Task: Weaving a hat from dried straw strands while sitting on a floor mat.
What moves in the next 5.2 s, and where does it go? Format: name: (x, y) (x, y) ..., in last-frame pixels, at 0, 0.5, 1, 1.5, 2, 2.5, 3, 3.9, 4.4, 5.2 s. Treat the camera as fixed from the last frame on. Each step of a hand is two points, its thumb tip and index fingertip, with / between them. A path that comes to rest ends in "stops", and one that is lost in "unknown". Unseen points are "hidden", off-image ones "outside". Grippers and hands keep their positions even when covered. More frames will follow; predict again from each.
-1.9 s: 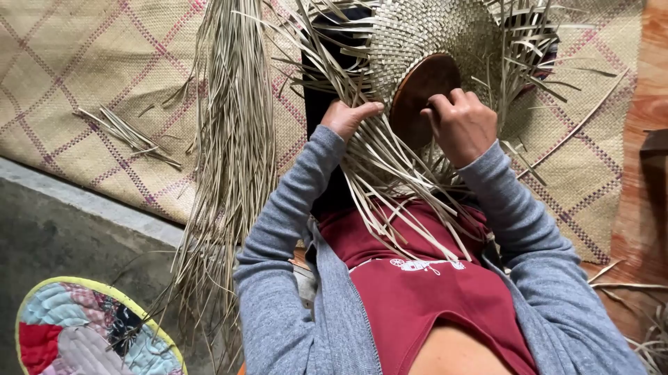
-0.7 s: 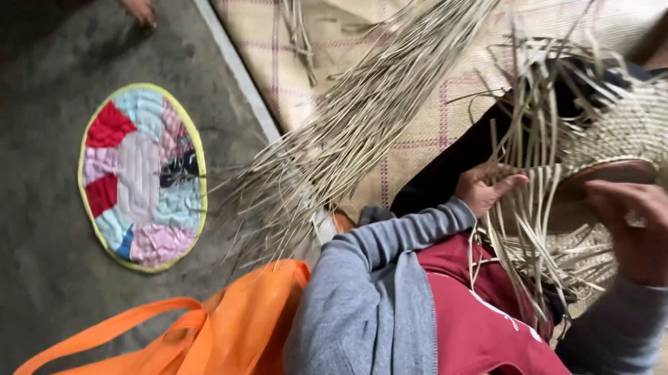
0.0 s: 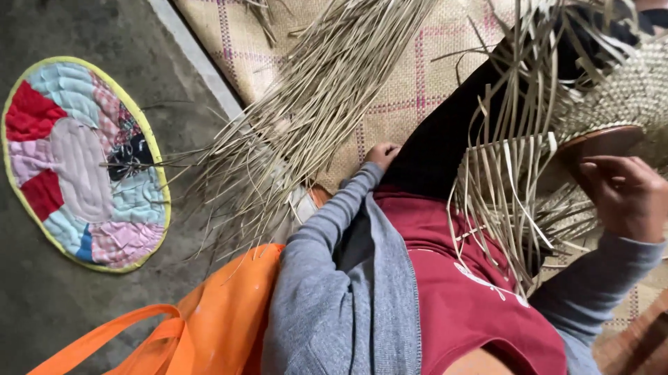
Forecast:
partly woven straw hat on wooden mold: (611, 117) (600, 114) (595, 112) (591, 122) (580, 113) (578, 122) (583, 125) (581, 127) (580, 121) (586, 107)
left hand: (401, 148)/(401, 147) (374, 83)/(370, 65) (389, 95)/(379, 70) (376, 98)/(376, 92) (364, 79)/(370, 70) (374, 80)/(354, 49) (349, 55)/(331, 44) (357, 53)/(327, 33) (372, 93)/(337, 74) (371, 79)/(340, 63)
right hand: (587, 169)/(593, 160) (575, 163)/(588, 161) (563, 159)/(576, 156) (567, 163)/(582, 157) (553, 165)/(565, 154) (550, 168)/(562, 162) (553, 173)/(560, 166) (562, 170)/(577, 165) (558, 162)/(572, 157) (560, 152)/(579, 146)

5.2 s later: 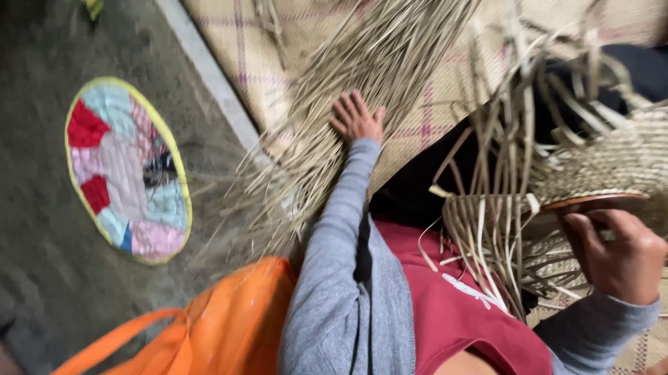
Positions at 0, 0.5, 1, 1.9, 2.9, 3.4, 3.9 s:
partly woven straw hat on wooden mold: (603, 175) (608, 183) (613, 187) stops
left hand: (383, 106)/(352, 89) (359, 66)/(358, 63) (375, 49)/(367, 57) (366, 46)/(366, 45) (375, 42)/(373, 39) (361, 45)/(361, 46) (368, 54)/(363, 53)
right hand: (572, 218)/(592, 214) (567, 227)/(580, 221) (568, 234)/(578, 227) (570, 238)/(576, 229) (571, 234)/(580, 225) stops

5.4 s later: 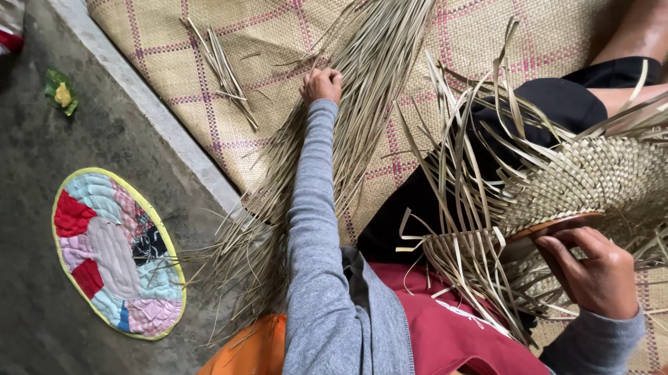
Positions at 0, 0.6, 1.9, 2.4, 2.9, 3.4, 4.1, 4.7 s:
left hand: (339, 75)/(337, 78) (336, 78)/(334, 81) (341, 80)/(338, 71) (334, 82)/(333, 68) (332, 78)/(333, 67) (347, 76)/(350, 72) (383, 108)/(365, 71) (409, 106)/(388, 81)

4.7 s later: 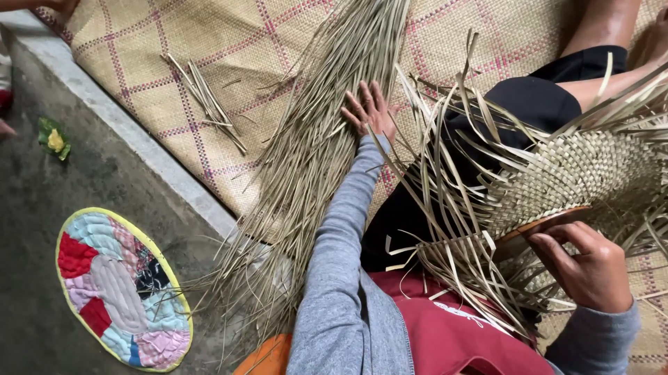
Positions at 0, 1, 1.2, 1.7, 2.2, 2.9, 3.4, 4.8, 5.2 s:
partly woven straw hat on wooden mold: (558, 190) (554, 192) (553, 191) (550, 185) (564, 186) (558, 192) (562, 191) (564, 176) (562, 172)
left hand: (398, 103)/(374, 81) (407, 94)/(388, 75) (328, 205)/(320, 219) outside (234, 333)/(240, 329) (331, 126)/(330, 127) (331, 134)/(329, 132) (381, 93)/(355, 73) (330, 86)/(328, 79)
right hand: (535, 242)/(544, 238) (533, 238)/(542, 233) (532, 236)/(543, 232) (533, 233)/(542, 227) (550, 229)/(562, 228) (540, 241)/(550, 236) (532, 241)/(543, 237) (544, 223)/(552, 214) (540, 220)/(549, 214)

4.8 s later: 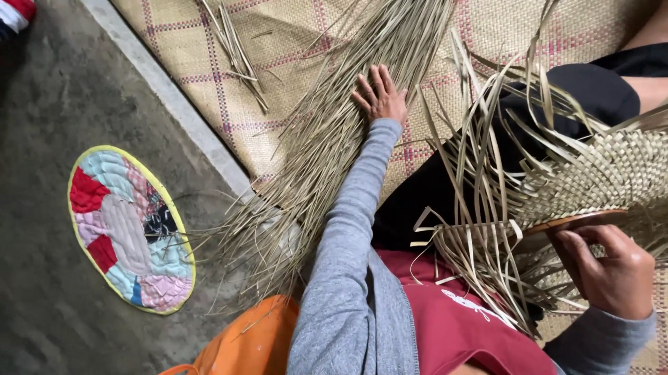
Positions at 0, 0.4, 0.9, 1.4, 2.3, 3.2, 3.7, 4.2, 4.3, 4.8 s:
partly woven straw hat on wooden mold: (595, 193) (593, 188) (590, 186) (605, 196) (583, 226) stops
single dried straw strand: hidden hidden hidden (380, 65) (538, 357) (608, 285) (591, 318) (554, 297) (530, 296) (532, 310)
left hand: (405, 89)/(381, 64) (354, 74)/(353, 67) (356, 78)/(349, 62) (337, 104)/(328, 98) (525, 370)/outside (447, 210)/(446, 208) (492, 285)/(492, 286) (513, 290)/(511, 292) (516, 290)/(511, 292) (531, 316)/(526, 308)
right hand: (565, 237)/(574, 230) (562, 233)/(572, 229) (554, 233)/(567, 232) (588, 235)/(597, 233) (521, 352)/(513, 341) unknown

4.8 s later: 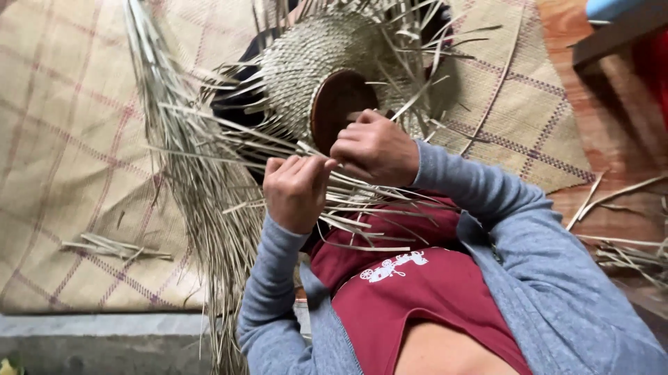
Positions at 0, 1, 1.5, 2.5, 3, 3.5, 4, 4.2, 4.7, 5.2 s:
single dried straw strand: (336, 161) (277, 169) (304, 108) (374, 168) (317, 163) (403, 121) (468, 148) (472, 148) (502, 173) (483, 123)
left hand: (334, 165)/(333, 165) (101, 315)/(134, 320) (283, 206)/(281, 204) (343, 194)/(344, 203) (151, 234)/(167, 249) (357, 195)/(364, 184) (432, 193)/(432, 191) (438, 194)/(437, 192) (458, 232)/(456, 226) (448, 241)/(461, 224)
right hand: (336, 164)/(347, 160) (417, 51)/(417, 58) outside (416, 147)/(415, 151) (478, 100)/(474, 108) unknown

